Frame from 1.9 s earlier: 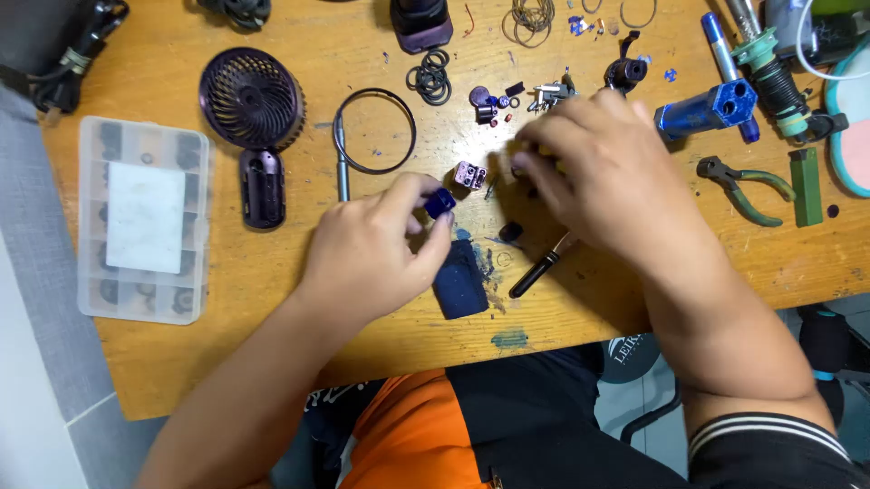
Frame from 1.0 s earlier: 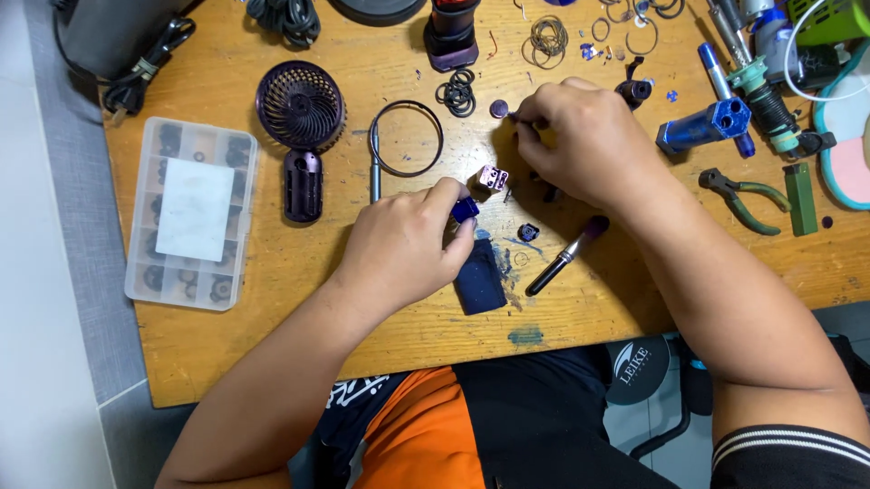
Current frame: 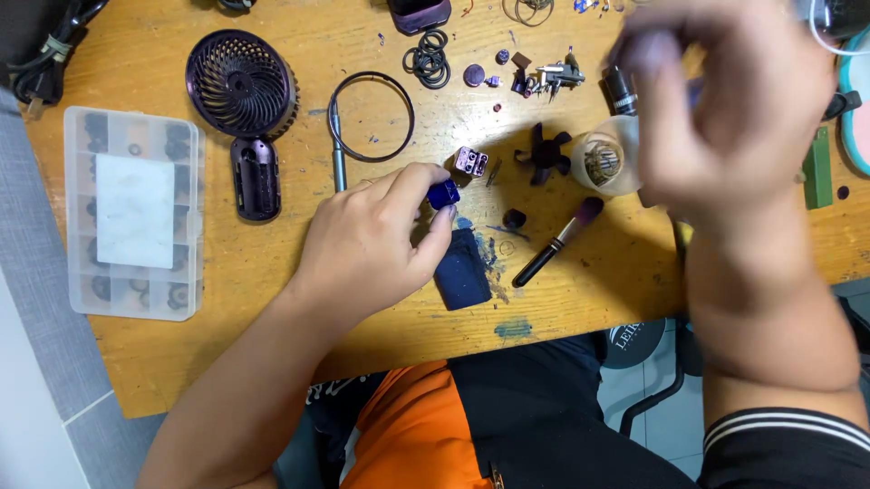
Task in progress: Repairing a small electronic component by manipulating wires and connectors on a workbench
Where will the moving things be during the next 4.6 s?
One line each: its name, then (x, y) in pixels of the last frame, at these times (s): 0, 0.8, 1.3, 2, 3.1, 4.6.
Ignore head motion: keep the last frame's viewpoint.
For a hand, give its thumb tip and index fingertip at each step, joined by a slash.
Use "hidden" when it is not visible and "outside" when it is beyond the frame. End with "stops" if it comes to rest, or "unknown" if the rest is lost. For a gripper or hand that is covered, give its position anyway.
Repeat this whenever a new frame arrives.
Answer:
small blue motor housing: (443, 194) (449, 185) (464, 194) (463, 193) (472, 205) (477, 197)
small dark curved magnet: (541, 135) (513, 183) (492, 208) (506, 207) (504, 205) (499, 202)
left hand: (441, 211)/(438, 181) (446, 207)/(454, 165) (459, 211)/(458, 171) (468, 220)/(457, 180) (468, 216)/(470, 185) (469, 215)/(469, 175)
right hand: (665, 29)/(632, 51) (515, 190)/(518, 166) (504, 216)/(504, 203) (516, 217)/(517, 207) (512, 218)/(519, 203) (509, 207)/(520, 191)

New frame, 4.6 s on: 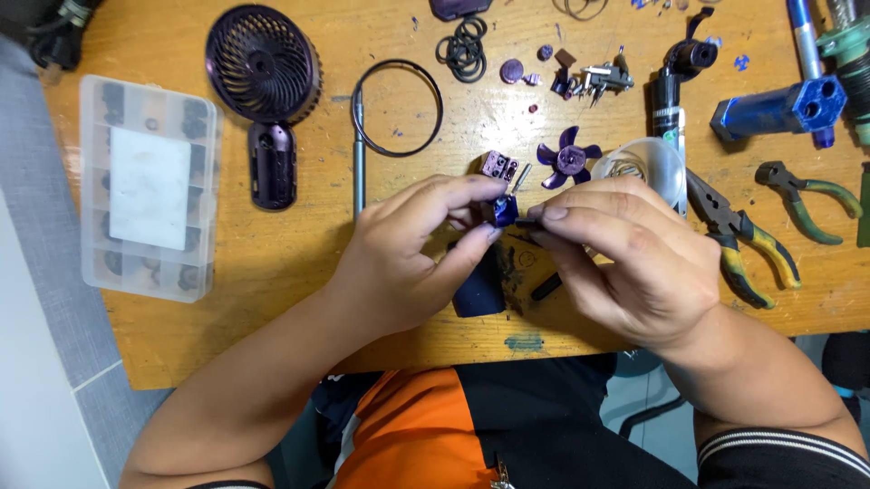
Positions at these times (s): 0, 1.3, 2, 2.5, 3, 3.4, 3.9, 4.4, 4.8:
small blue motor housing: (503, 211) (501, 210) (506, 219) (505, 218) (508, 229) (509, 226) (508, 225) (481, 199) (459, 180)
left hand: (492, 228)/(497, 187) (487, 221)/(503, 186) (488, 226)/(503, 196) (490, 225)/(499, 194) (491, 230)/(505, 208) (488, 229)/(507, 203) (489, 229)/(508, 207) (474, 215)/(481, 171) (453, 200)/(473, 160)
right hand: (537, 226)/(552, 213) (548, 223)/(539, 234) (524, 242)/(521, 225) (517, 250)/(526, 233) (515, 253)/(520, 239) (515, 252)/(519, 233) (508, 257)/(510, 231) (567, 161)/(570, 140) (654, 104)/(635, 93)

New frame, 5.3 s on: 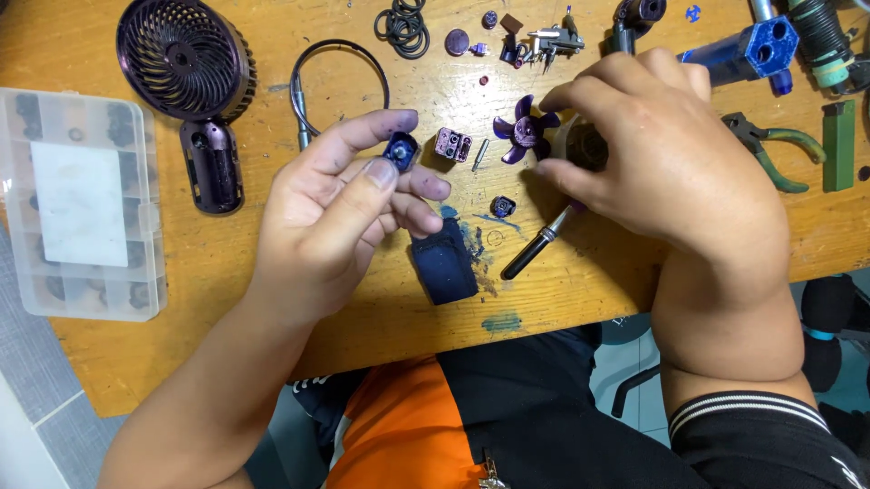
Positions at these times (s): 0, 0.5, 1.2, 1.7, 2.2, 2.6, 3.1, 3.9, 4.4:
small blue motor housing: (400, 151) (430, 180) (440, 185) (430, 181) (430, 180) (432, 181) (436, 175) (446, 184) (454, 192)
small dark curved magnet: (510, 49) (509, 59) (508, 79) (506, 97) (518, 83) (527, 82) (504, 118) (456, 192) (463, 190)
left hand: (387, 174)/(410, 122) (421, 198)/(448, 151) (430, 206)/(456, 152) (434, 207)/(445, 154) (428, 202)/(446, 151) (418, 204)/(448, 150) (427, 200)/(445, 143) (448, 211)/(453, 164) (451, 207)/(458, 171)
right hand: (543, 174)/(560, 107) (508, 68)/(519, 44) (531, 41)/(533, 38) (527, 103)/(534, 93) (526, 87)/(527, 74) (554, 74)/(541, 66) (512, 142)/(496, 135) (473, 195)/(476, 186) (464, 202)/(477, 185)

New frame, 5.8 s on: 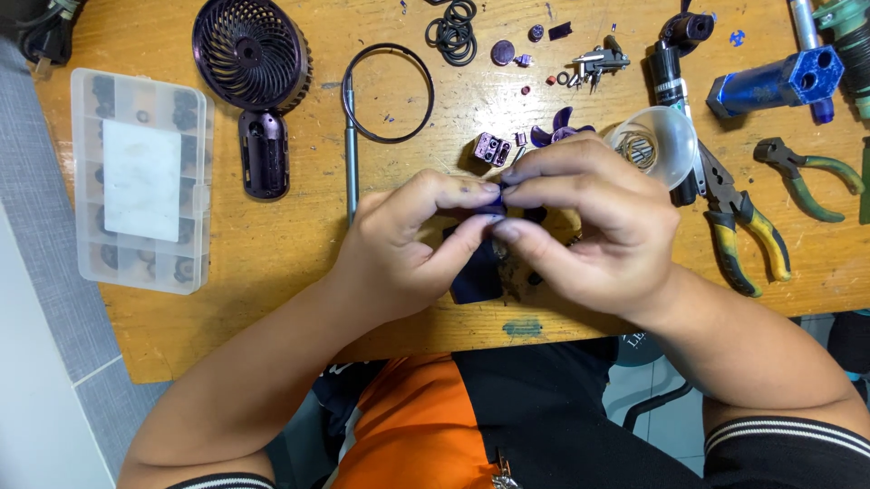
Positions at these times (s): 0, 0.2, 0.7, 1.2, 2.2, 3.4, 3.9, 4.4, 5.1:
small blue motor housing: (489, 205) (492, 202) (489, 203) (487, 206) (487, 205) (487, 197) (489, 204) (463, 173) (478, 199)
black motor end cap: (534, 213) (534, 213) hidden hidden hidden hidden hidden (530, 215) (528, 177)
left hand: (490, 220)/(488, 197) (485, 228)/(479, 195) (483, 234)/(476, 187) (488, 235)/(488, 189) (492, 229)/(493, 184) (488, 220)/(491, 176) (489, 225)/(497, 185) (474, 200)/(468, 151) (491, 233)/(480, 176)
right hand: (498, 226)/(508, 197) (499, 228)/(533, 174) (511, 222)/(517, 192) (512, 211)/(511, 198) (509, 204)/(508, 190) (512, 193)/(517, 167) (510, 199)/(512, 193) (532, 232)/(523, 185) (519, 201)/(530, 159)

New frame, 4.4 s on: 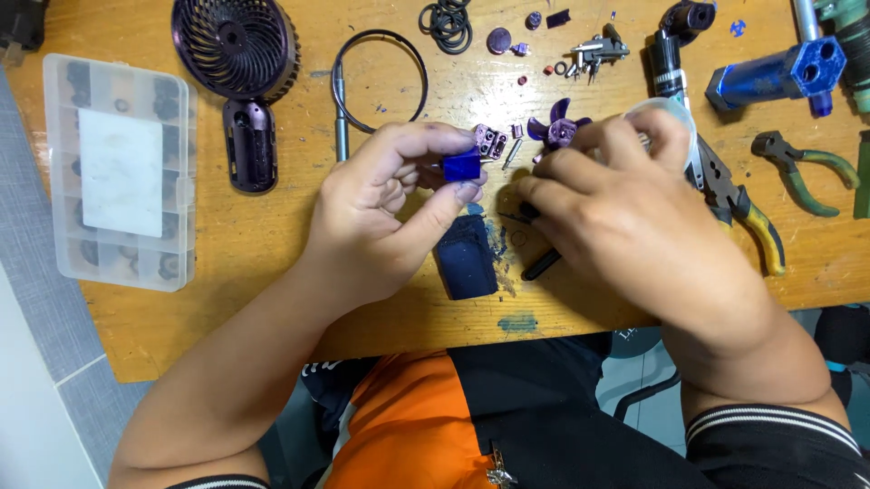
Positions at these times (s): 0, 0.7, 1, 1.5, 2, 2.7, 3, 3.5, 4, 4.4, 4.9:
small blue motor housing: (462, 167) (478, 194) (470, 189) (478, 190) (483, 192) (488, 199) (489, 200) (492, 205) (491, 192) stops
black motor end cap: (529, 209) (530, 172) (521, 172) (536, 172) (523, 187) (516, 199) (515, 202) (517, 207) (511, 205) (509, 200) (489, 212)
left hand: (473, 195)/(468, 144) (491, 229)/(480, 169) (483, 221)/(472, 164) (483, 219)/(476, 166) (487, 219)/(483, 170) (491, 231)/(490, 177) (493, 232)/(490, 179) (491, 235)/(492, 179) (488, 221)/(492, 135) (482, 215)/(482, 164) (481, 223)/(487, 157)
right hand: (531, 227)/(523, 179) (519, 195)/(531, 153) (525, 197)/(528, 140) (550, 185)/(554, 148) (515, 210)/(521, 157) (515, 223)/(514, 166) (515, 222)/(511, 170) (510, 232)/(522, 183) (519, 206)/(521, 185) (515, 196)/(523, 178) (518, 212)/(519, 190)

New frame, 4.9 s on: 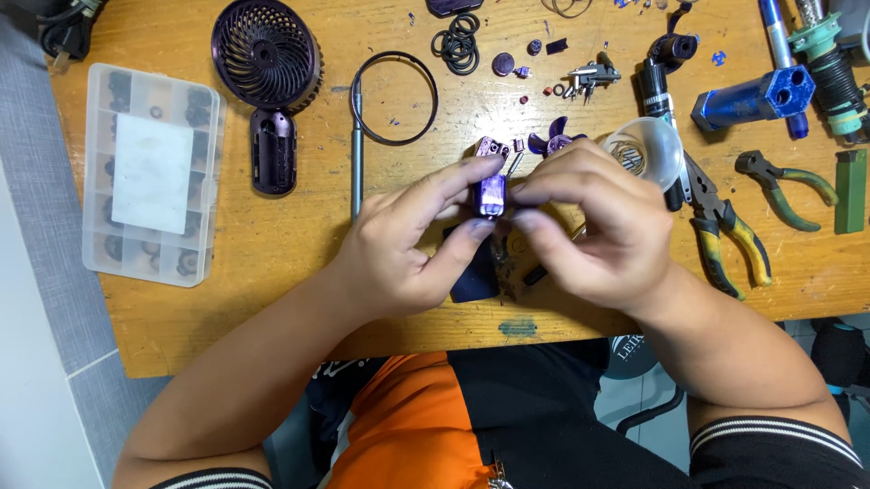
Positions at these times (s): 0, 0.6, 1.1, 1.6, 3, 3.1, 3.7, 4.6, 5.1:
small blue motor housing: (492, 194) (511, 237) (510, 233) (501, 227) (490, 222) (493, 224) (501, 228) (480, 206) (494, 219)
black motor end cap: (491, 213) (499, 253) (498, 248) (486, 240) (471, 230) (474, 232) (485, 238) (470, 221) (485, 236)
left hand: (483, 223)/(490, 163) (486, 258)/(524, 208) (485, 260)/(526, 204) (486, 248)/(518, 202) (471, 233)/(512, 193) (477, 240)/(514, 197) (486, 245)/(519, 201) (475, 236)/(495, 176) (489, 247)/(508, 197)
right hand: (517, 214)/(518, 194) (540, 216)/(526, 222) (536, 214)/(520, 220) (539, 205)/(527, 215) (526, 215)/(509, 207) (527, 212)/(516, 218) (535, 203)/(523, 217) (567, 160)/(563, 142) (710, 63)/(706, 27)

